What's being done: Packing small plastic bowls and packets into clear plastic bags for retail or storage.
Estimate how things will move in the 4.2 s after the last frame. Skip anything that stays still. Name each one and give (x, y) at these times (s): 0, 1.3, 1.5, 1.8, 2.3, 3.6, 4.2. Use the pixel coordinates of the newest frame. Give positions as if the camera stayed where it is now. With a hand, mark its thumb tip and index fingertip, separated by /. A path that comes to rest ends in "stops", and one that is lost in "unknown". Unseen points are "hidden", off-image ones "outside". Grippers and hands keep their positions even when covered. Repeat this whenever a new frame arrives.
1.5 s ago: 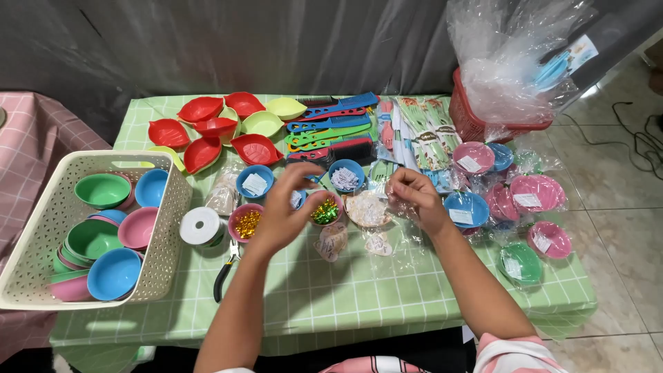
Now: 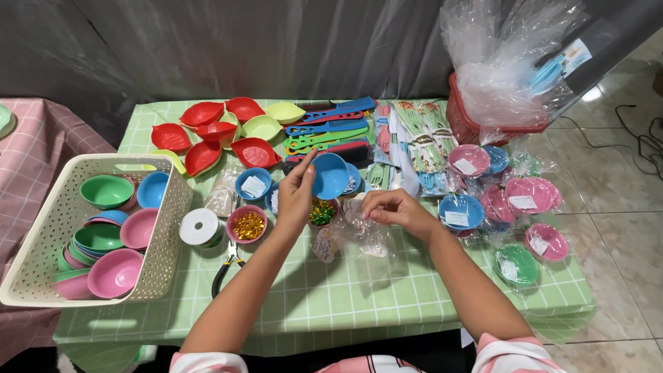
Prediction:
small blue plastic bowl: (327, 175) (358, 193) (359, 191) (359, 192) (360, 192) (349, 207) (353, 194)
clear plastic bag: (371, 240) (372, 233) (375, 231) (377, 233) (375, 232) (366, 240) (362, 228)
left hand: (308, 171)/(315, 151) (342, 193)/(338, 182) (260, 178)/(255, 172) (249, 186)/(244, 179) (239, 167)/(246, 162) (339, 196)/(348, 191) (340, 199)/(336, 175)
right hand: (366, 213)/(364, 219) (373, 185)/(362, 170) (376, 177)/(366, 161) (373, 182)/(364, 168) (374, 182)/(364, 168) (358, 195)/(349, 183) (366, 185)/(361, 174)

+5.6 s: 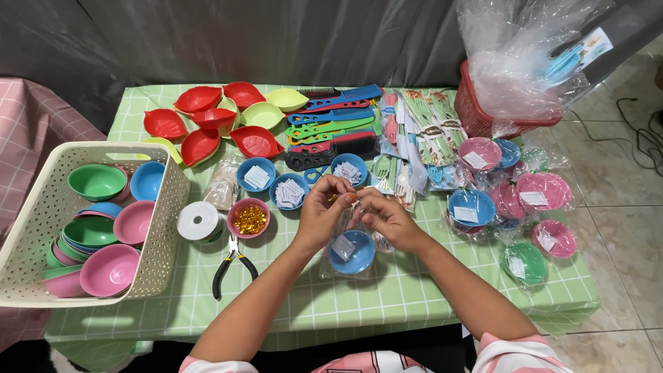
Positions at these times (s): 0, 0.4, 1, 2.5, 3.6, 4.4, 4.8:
small blue plastic bowl: (351, 252) (361, 235) (361, 232) (362, 223) stops
clear plastic bag: (350, 242) (359, 228) (363, 221) (361, 214) (365, 214) stops
small white packet: (343, 248) (356, 232) (359, 231) (357, 224) stops
left hand: (353, 192)/(343, 193) (359, 192)/(345, 180) (356, 202)/(362, 206) (366, 206)/(356, 185) (362, 197)/(354, 196) (353, 192)/(339, 198) (353, 192)/(312, 152)
right hand: (361, 217)/(353, 219) (365, 208)/(363, 207) (396, 193)/(394, 179) (374, 189)/(363, 193) (379, 189)/(366, 194) stops

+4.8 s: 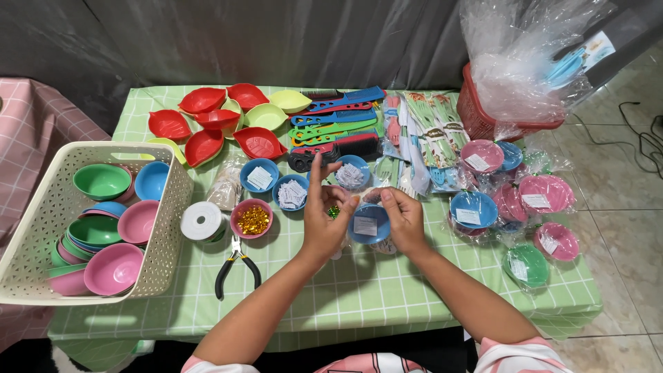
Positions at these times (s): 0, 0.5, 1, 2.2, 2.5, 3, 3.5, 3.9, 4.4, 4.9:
small blue plastic bowl: (368, 224) (367, 232) (368, 241) (366, 231) (364, 234) (354, 256) (366, 236) (368, 236) (367, 238) (375, 224)
clear plastic bag: (368, 218) (365, 222) (364, 229) (364, 222) (362, 223) (350, 241) (363, 225) (363, 226) (364, 228) (373, 217)
small white packet: (365, 226) (367, 234) (371, 247) (369, 243) (368, 242) (369, 242) (370, 243) (372, 240) (374, 236) (376, 231)
left hand: (355, 195)/(315, 155) (372, 208)/(368, 198) (359, 196)/(357, 191) (365, 203)/(366, 202) (363, 199)/(361, 195) (352, 193)/(350, 195) (362, 201)/(362, 193) (360, 200)/(362, 199) (363, 202)/(360, 204) (371, 206)/(370, 193)
right hand: (382, 190)/(367, 195) (376, 197)/(368, 205) (361, 211)/(368, 220) (369, 203)/(369, 208) (364, 210)/(370, 216) (345, 234)/(353, 236) (365, 209)/(371, 219) (358, 213)/(370, 217) (361, 217)/(365, 216) (376, 195)/(366, 184)

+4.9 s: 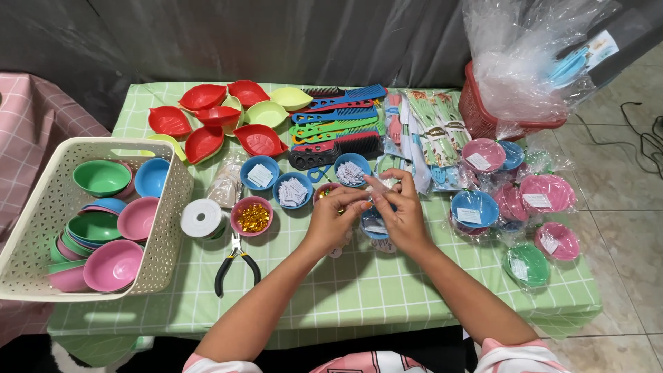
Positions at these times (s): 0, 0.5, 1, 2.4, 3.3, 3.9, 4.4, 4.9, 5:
small blue plastic bowl: (375, 222) (369, 225) (368, 217) (369, 221) (372, 226) (314, 185) (309, 184) (316, 196) (322, 200)
clear plastic bag: (373, 214) (368, 217) (368, 210) (369, 214) (372, 218) (313, 185) (306, 181) (314, 189) (321, 193)
small white packet: (376, 229) (367, 228) (364, 222) (367, 226) (374, 235) (339, 210) (308, 188) (315, 197) (319, 203)
left hand: (371, 204)/(370, 191) (369, 206)/(371, 198) (360, 195)/(361, 194) (366, 203)/(363, 198) (368, 208)/(364, 194) (299, 165)/(295, 170) (294, 158)/(292, 162) (314, 168)/(311, 171) (320, 172)/(317, 175)
right hand: (377, 193)/(366, 182) (375, 196)/(359, 175) (369, 197)/(374, 192) (366, 203)/(368, 201) (364, 204)/(371, 200) (377, 186)/(373, 178) (345, 215)/(345, 213) (355, 197)/(353, 195) (362, 187)/(361, 186)

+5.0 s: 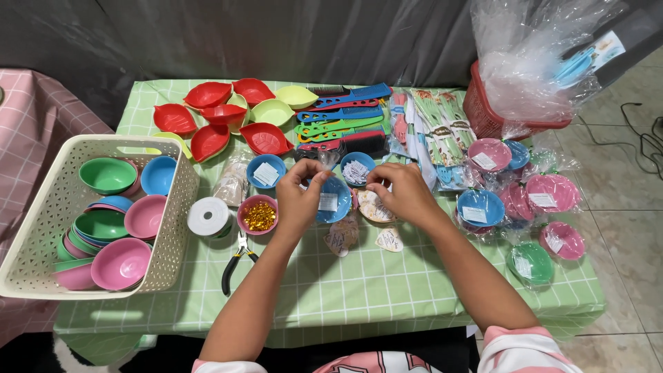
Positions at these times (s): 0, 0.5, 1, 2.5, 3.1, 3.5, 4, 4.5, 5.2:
small blue plastic bowl: (330, 200) (354, 217) (362, 221) (359, 230) (352, 238) (354, 234) (358, 218) (362, 214) (368, 213)
clear plastic bag: (329, 193) (354, 210) (362, 213) (361, 221) (355, 229) (358, 225) (362, 213) (367, 209) (373, 207)
small white packet: (327, 202) (350, 217) (358, 222) (357, 229) (349, 235) (352, 230) (355, 216) hidden hidden
metallic twist tie: (363, 185) (359, 190) (366, 195) (368, 199) (368, 197) (367, 196) stops
left hand: (328, 172)/(325, 174) (355, 189)/(355, 189) (362, 195)/(361, 190) (368, 199)/(366, 199) (370, 214)/(351, 189) (372, 209)/(354, 188) (361, 192)/(364, 188) (361, 191)/(367, 190) (364, 195)/(367, 199)
right hand: (370, 186)/(369, 186) (364, 192)/(361, 190) (369, 195)/(366, 192) (370, 205)/(370, 200) (360, 226)/(357, 205) (363, 215)/(366, 204) (367, 203)/(372, 196) (367, 197)/(373, 192) (367, 195)/(371, 188)

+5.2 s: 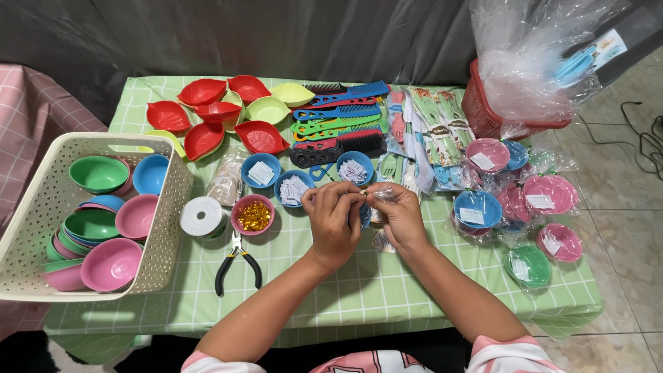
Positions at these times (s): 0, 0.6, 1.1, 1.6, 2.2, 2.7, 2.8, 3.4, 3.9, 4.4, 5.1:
small blue plastic bowl: (363, 213) (356, 209) (358, 216) (365, 221) (363, 206) (362, 200) (362, 200) (364, 198) (378, 203) (370, 221) (369, 223)
clear plastic bag: (368, 207) (361, 206) (363, 211) (370, 212) (370, 202) (367, 197) (367, 197) (367, 196) (380, 200) (371, 215) (370, 217)
small white packet: hidden (351, 208) hidden hidden hidden hidden hidden hidden hidden (367, 221) (370, 223)
metallic twist tie: (364, 192) (365, 193) (366, 194) (368, 196) (375, 190) (380, 189) (380, 189) (384, 190) (383, 186) (369, 193) (366, 194)
left hand: (359, 195)/(362, 200) (354, 189)/(355, 190) (365, 197)/(363, 198) (363, 200)/(366, 209) (391, 216)/(383, 205) (389, 208)/(390, 198) (389, 207)/(390, 199) (386, 203)/(393, 202) (382, 212)/(379, 196) (365, 192)/(367, 193) (363, 196)/(362, 200)
right hand: (362, 194)/(367, 187) (363, 192)/(369, 185) (361, 197)/(366, 189) (369, 199)/(370, 195) (378, 187)/(379, 183) (383, 186)/(384, 182) (384, 186)/(385, 183) (387, 182)/(395, 188) (384, 179)/(386, 173) (371, 189)/(371, 188) (372, 187)/(371, 193)

